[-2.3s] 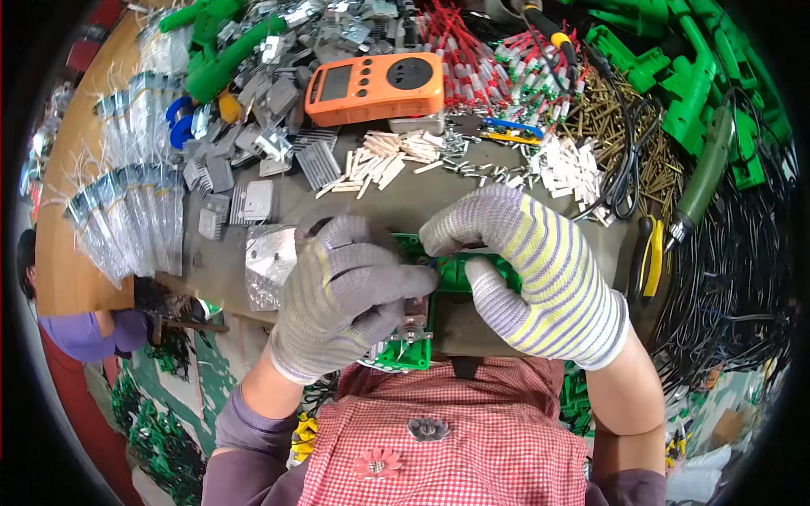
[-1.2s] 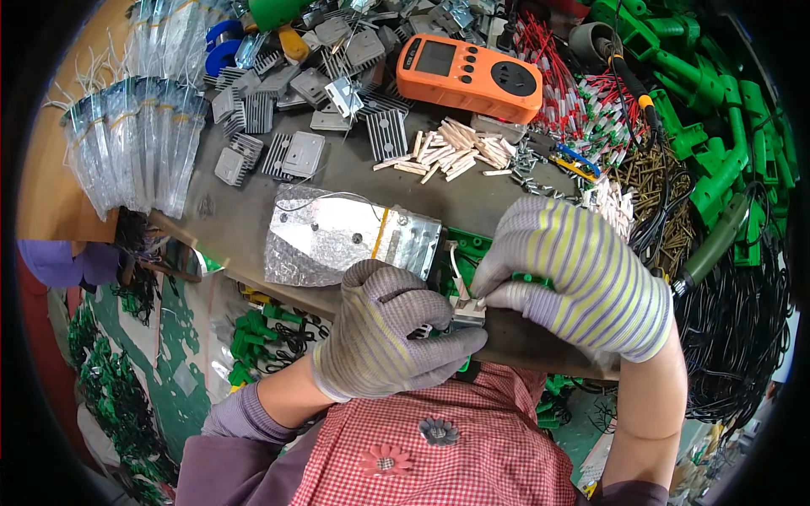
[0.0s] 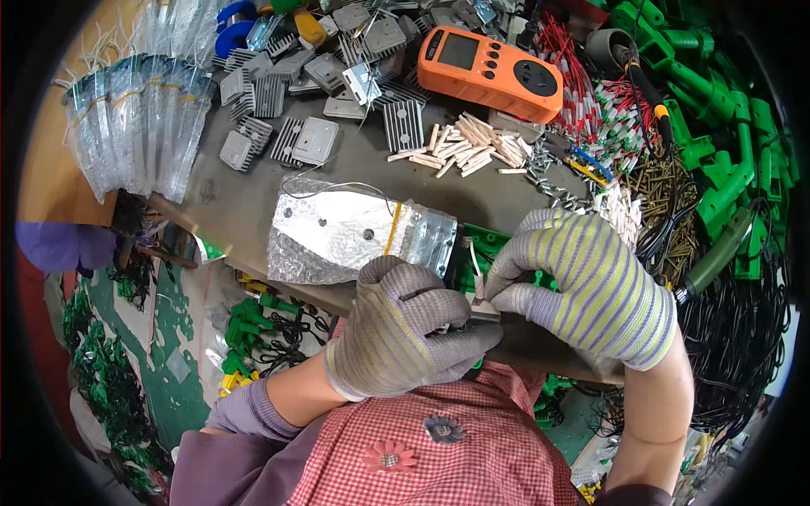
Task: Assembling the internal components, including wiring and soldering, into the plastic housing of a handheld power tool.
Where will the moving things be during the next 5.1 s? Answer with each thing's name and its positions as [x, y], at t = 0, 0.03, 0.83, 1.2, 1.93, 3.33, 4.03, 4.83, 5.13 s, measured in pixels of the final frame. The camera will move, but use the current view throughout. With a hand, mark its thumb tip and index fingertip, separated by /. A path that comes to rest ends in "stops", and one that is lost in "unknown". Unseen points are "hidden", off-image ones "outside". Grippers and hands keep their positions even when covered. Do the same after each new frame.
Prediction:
green sticker sheet: [403, 345] [403, 345] [403, 345] [403, 345] [403, 345] [403, 345] [376, 344] [374, 335] [385, 342]
left hand: [461, 353]/[489, 337] [460, 353]/[488, 338] [466, 353]/[491, 337] [454, 277]/[458, 240] [461, 295]/[452, 272] [252, 293]/[285, 257] [383, 355]/[398, 333] [403, 360]/[406, 332] [347, 392]/[343, 363]
right hand: [503, 299]/[508, 288] [504, 300]/[509, 288] [503, 306]/[512, 292] [476, 354]/[479, 336] [464, 358]/[459, 337] outside [460, 395]/[462, 382] [429, 344]/[406, 315] [520, 352]/[537, 345]

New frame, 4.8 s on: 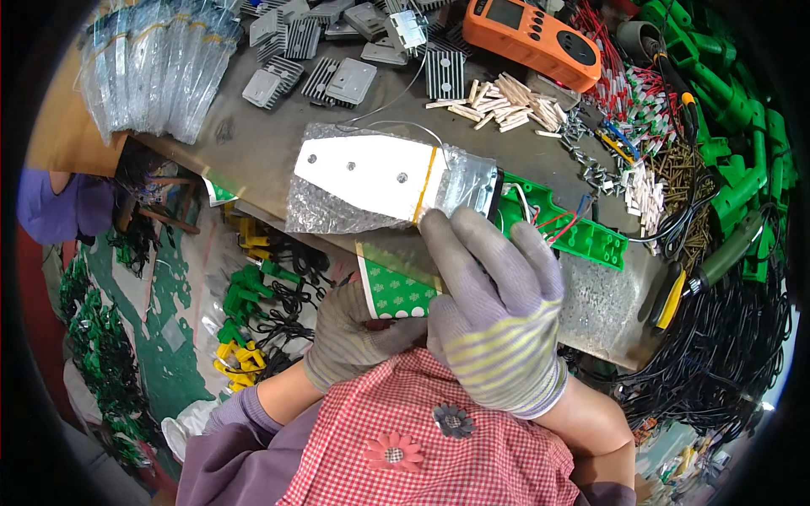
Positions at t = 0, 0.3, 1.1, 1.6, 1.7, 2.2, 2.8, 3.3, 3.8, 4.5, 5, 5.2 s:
green tool housing with bubble-wrapped heating plate: [509, 202] [509, 202] [516, 198] [472, 223] [464, 227] [517, 236] [511, 236] [513, 236] [491, 237] [490, 218] stops
black power cord: [683, 218] [683, 218] [683, 218] [683, 218] [679, 221] [685, 229] [682, 240] [686, 235] [676, 238] stops
metal thermostat with wires: [515, 273] [515, 273] [526, 230] [488, 287] [482, 291] [491, 292] [504, 294] hidden hidden [494, 284] stops
left hand: [422, 324]/[427, 295] [362, 355]/[359, 323] [467, 239]/[507, 178] [443, 254]/[488, 223] [423, 262]/[479, 255] [547, 254]/[585, 215] [502, 258]/[531, 251] [518, 278]/[531, 249] [519, 270]/[506, 234] [461, 317]/[494, 272] [488, 293]/[494, 253] [469, 317]/[496, 253]
right hand: [456, 304]/[435, 270] [550, 319]/[570, 310] [613, 297]/[612, 279] [646, 293]/[649, 276] [645, 257]/[648, 231] [627, 282]/[642, 264] [612, 295]/[622, 273] [614, 283]/[621, 268] [548, 286]/[550, 239] [535, 269]/[545, 236] [527, 256]/[536, 233] [533, 261]/[538, 230]

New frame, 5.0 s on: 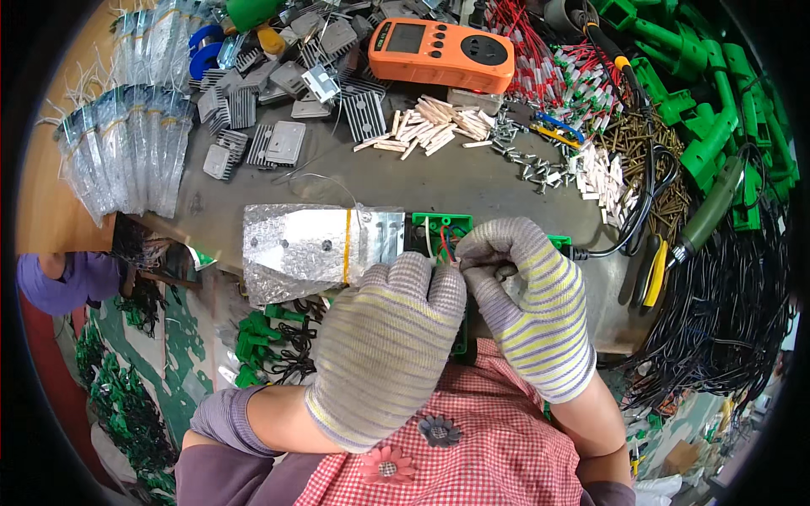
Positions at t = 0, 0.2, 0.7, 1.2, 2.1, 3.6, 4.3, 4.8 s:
metal thermostat with wires: [445, 298] [446, 297] [439, 305] [448, 302] [441, 319] [442, 319] stops
left hand: [438, 310]/[437, 272] [429, 335]/[436, 273] [424, 362]/[426, 307] [427, 362]/[421, 336] [391, 335]/[406, 317] [414, 359]/[422, 332] [423, 350]/[441, 321] [428, 355]/[437, 324]
right hand: [471, 269]/[471, 247] [477, 272]/[471, 244] [453, 334]/[449, 279] [451, 325]/[448, 276] [458, 341]/[448, 317] [466, 342]/[463, 254] [484, 279]/[482, 264] [439, 249]/[441, 231]

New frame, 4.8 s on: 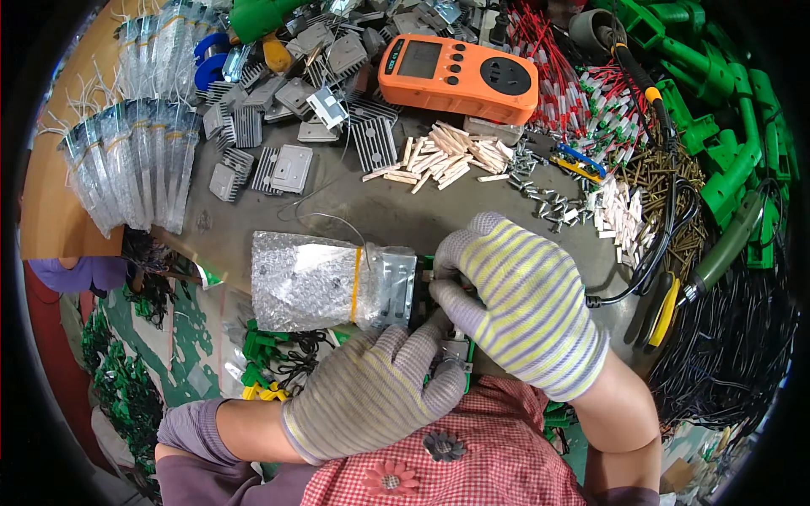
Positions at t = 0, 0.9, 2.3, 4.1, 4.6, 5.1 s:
green plastic housing cover: hidden hidden hidden [674, 111] [740, 288] [506, 315]
metal thermostat with wires: [452, 354] [452, 364] [444, 378] [433, 346] [445, 342] [451, 347]
left hand: [430, 386]/[440, 358] [424, 401]/[438, 380] [411, 407]/[424, 394] [409, 373]/[420, 360] [419, 370]/[421, 361] [429, 378]/[441, 362]
right hand: [447, 290]/[450, 272] [450, 325]/[448, 314] [510, 338]/[501, 323] [701, 120]/[695, 116] [718, 263]/[695, 241] [501, 312]/[532, 266]

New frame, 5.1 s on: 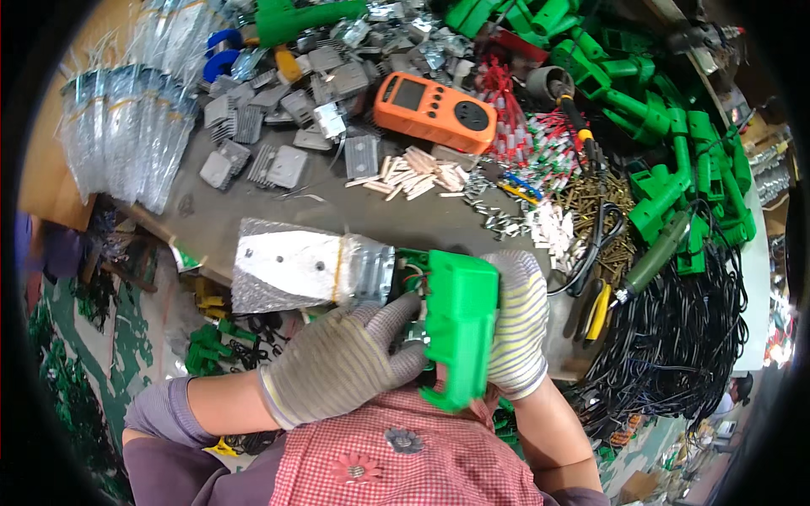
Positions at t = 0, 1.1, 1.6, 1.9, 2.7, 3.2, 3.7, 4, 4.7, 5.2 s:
green tool housing with bubble-wrapped heating plate: [400, 276] [379, 293] [381, 271] [384, 279] [401, 279] [389, 276] [389, 278] [390, 277] [402, 291] [409, 292]
green plastic housing cover: [462, 304] [406, 303] [415, 281] [411, 290] [426, 286] [410, 285] [411, 285] [412, 284] [425, 300] [444, 306]
left hand: [396, 363]/[406, 347] [374, 353]/[396, 221] [370, 319]/[385, 202] [373, 322]/[383, 205] [375, 394]/[407, 234] [372, 388]/[433, 251] [381, 381]/[438, 249] [387, 387]/[437, 248] [511, 311]/[544, 197] [451, 212]/[465, 194]
right hand: [458, 300]/[482, 264] [388, 323]/[416, 238] [384, 274]/[404, 211] [387, 283]/[409, 212] [485, 258]/[492, 252] [464, 363]/[415, 338] [502, 325]/[516, 276] [424, 298]/[447, 258] [455, 308]/[468, 281] [493, 248]/[509, 214]

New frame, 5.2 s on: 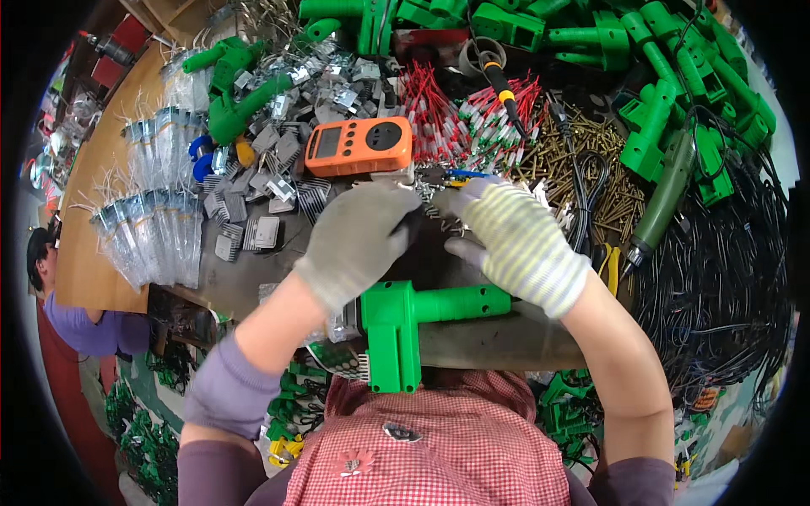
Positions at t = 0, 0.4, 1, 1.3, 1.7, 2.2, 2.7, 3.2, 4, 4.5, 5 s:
small silver screw: hidden hidden [463, 228] [480, 280] [481, 292] [481, 292] [481, 292] [481, 292] [481, 292] [481, 292] hidden
small silver screw: hidden hidden hidden hidden [504, 299] [419, 391] [411, 393] stops
small silver screw: hidden hidden hidden hidden hidden [368, 377] [381, 391] [379, 392] stops
left hand: [400, 230]/[411, 208] [408, 211]/[408, 207] [385, 298]/[386, 285] [390, 263]/[394, 249] [414, 227]/[415, 220] [366, 377]/[360, 370] [374, 420]/[390, 408] [386, 414]/[408, 398] [413, 219]/[414, 212] [452, 262]/[456, 253] [463, 307]/[476, 299]
right hand: [450, 251]/[456, 213] [453, 217]/[452, 216] [472, 234]/[477, 222] [487, 285]/[488, 278] [505, 311]/[511, 300] [432, 403]/[435, 390] [425, 396]/[423, 390] [466, 386]/[472, 380] [481, 310]/[487, 301] [542, 157]/[544, 148] [553, 177]/[552, 158]

